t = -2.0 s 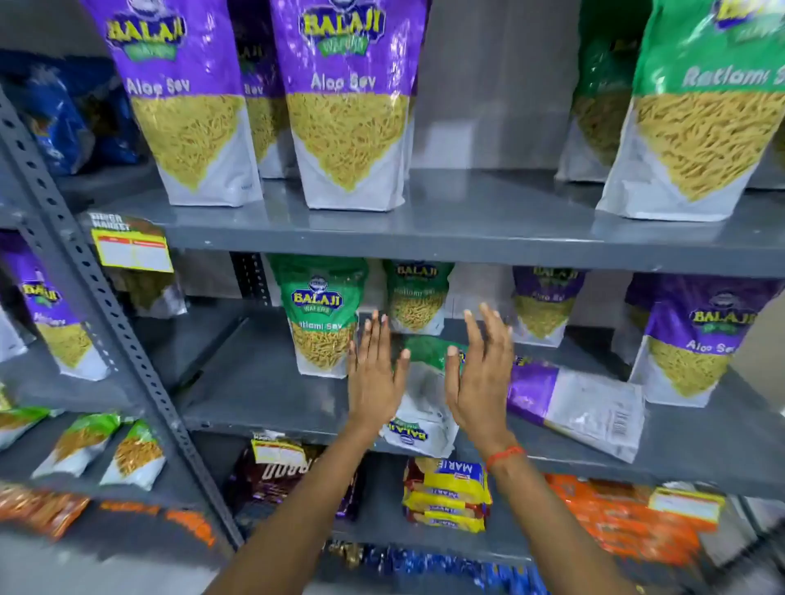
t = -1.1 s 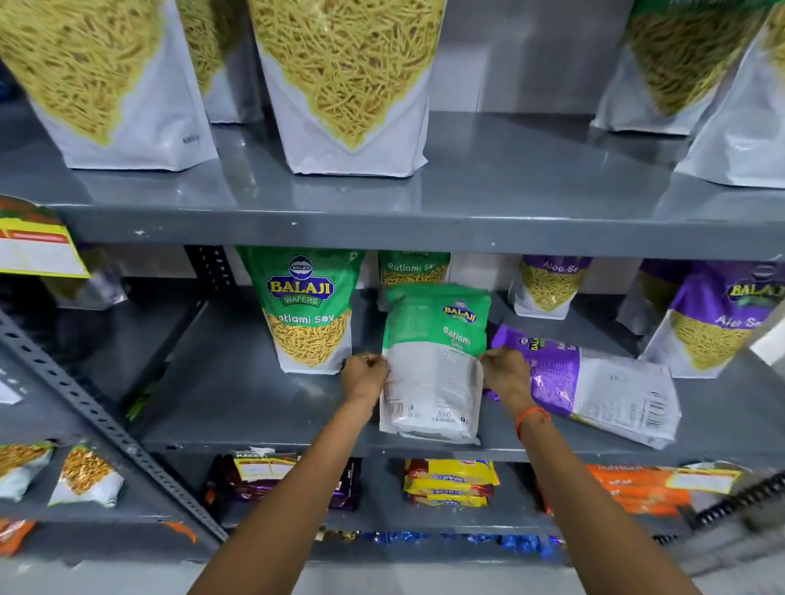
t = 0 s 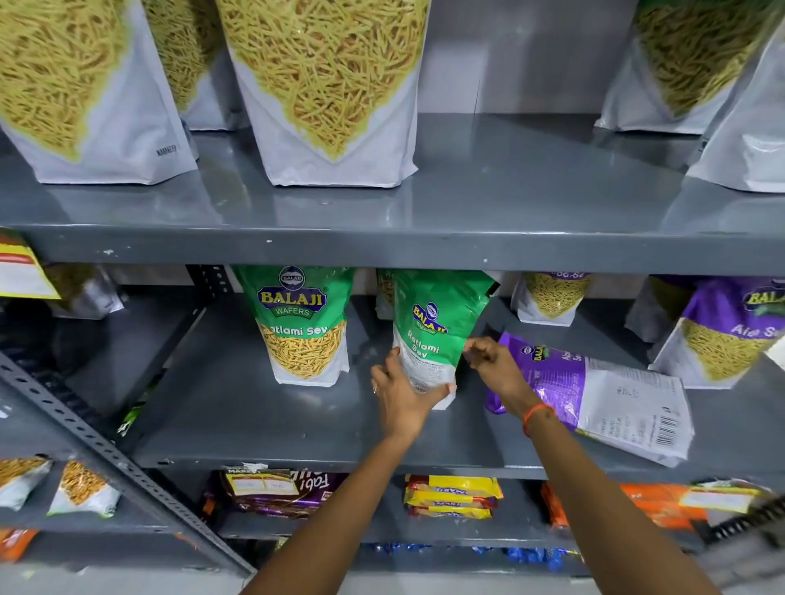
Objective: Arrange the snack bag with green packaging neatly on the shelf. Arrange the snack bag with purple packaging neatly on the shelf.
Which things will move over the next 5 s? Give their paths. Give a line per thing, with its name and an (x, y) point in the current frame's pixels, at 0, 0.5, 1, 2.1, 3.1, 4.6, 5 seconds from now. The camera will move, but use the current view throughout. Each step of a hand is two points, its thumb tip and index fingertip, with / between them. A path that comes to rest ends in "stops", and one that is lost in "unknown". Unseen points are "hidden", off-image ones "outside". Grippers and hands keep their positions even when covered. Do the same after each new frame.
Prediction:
purple Balaji Aloo Sev bag: (591, 396) (591, 396) (591, 396) (580, 393) (602, 334) (627, 323) (627, 323)
left hand: (454, 389)/(396, 352) (420, 393)/(400, 359) (388, 369)/(387, 370) (581, 423)/(584, 425) (632, 401)/(575, 360) (705, 372)/(671, 330) (711, 389)/(685, 369)
right hand: (477, 362)/(454, 353) (474, 362)/(475, 330) (440, 379)/(457, 345) (585, 345)/(591, 357) (655, 379)/(652, 372) (741, 384)/(771, 354) (741, 387)/(745, 358)

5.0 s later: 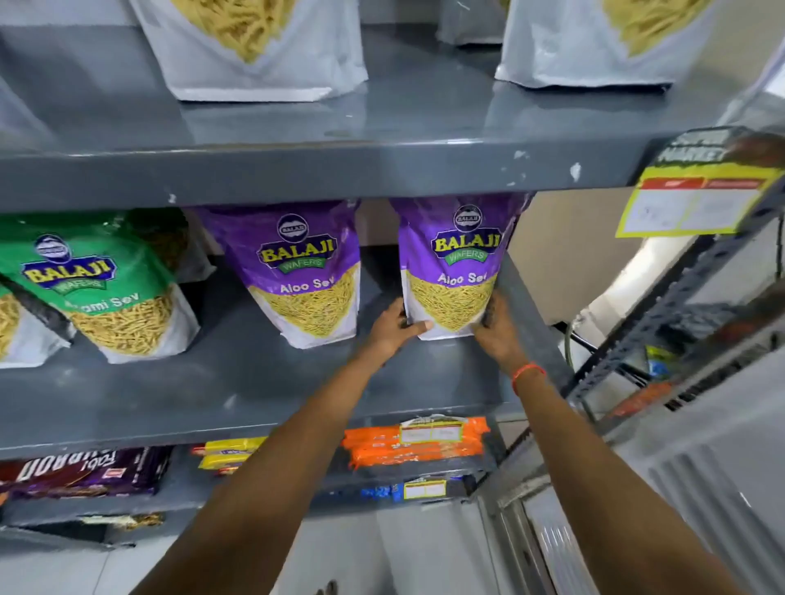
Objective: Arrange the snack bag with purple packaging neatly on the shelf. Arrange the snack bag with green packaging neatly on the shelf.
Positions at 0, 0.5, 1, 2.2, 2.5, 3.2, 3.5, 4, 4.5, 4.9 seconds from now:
green Balaji Ratlami Sev bag: (104, 288) (104, 288) (104, 288) (104, 288) (104, 288) (120, 281) (110, 301) (85, 336) (41, 346) (41, 346)
purple Balaji Aloo Sev bag: (298, 270) (298, 270) (298, 270) (319, 320) (304, 329) stops
purple Balaji Aloo Sev bag: (455, 264) (492, 304) (444, 363) (444, 363) (444, 363) (444, 363) (444, 363) (444, 363) (444, 363) hidden
green Balaji Ratlami Sev bag: (18, 321) (18, 321) (18, 321) (18, 321) (18, 321) (18, 321) (18, 321) (18, 321) (18, 321) outside
left hand: (430, 328)/(419, 310) (459, 387)/(444, 359) (386, 340)/(338, 298) (294, 417)/(285, 374) (239, 392)/(184, 340) (113, 363)/(104, 342) (92, 386)/(93, 363) (62, 433)/(74, 407) outside outside
right hand: (466, 323)/(478, 294) (494, 379)/(511, 349) (417, 368)/(417, 336) (358, 401)/(364, 365) (283, 400)/(270, 367) (156, 361)/(178, 311) (159, 379)/(174, 338) (139, 424)/(161, 389) outside (4, 360)/(41, 317)

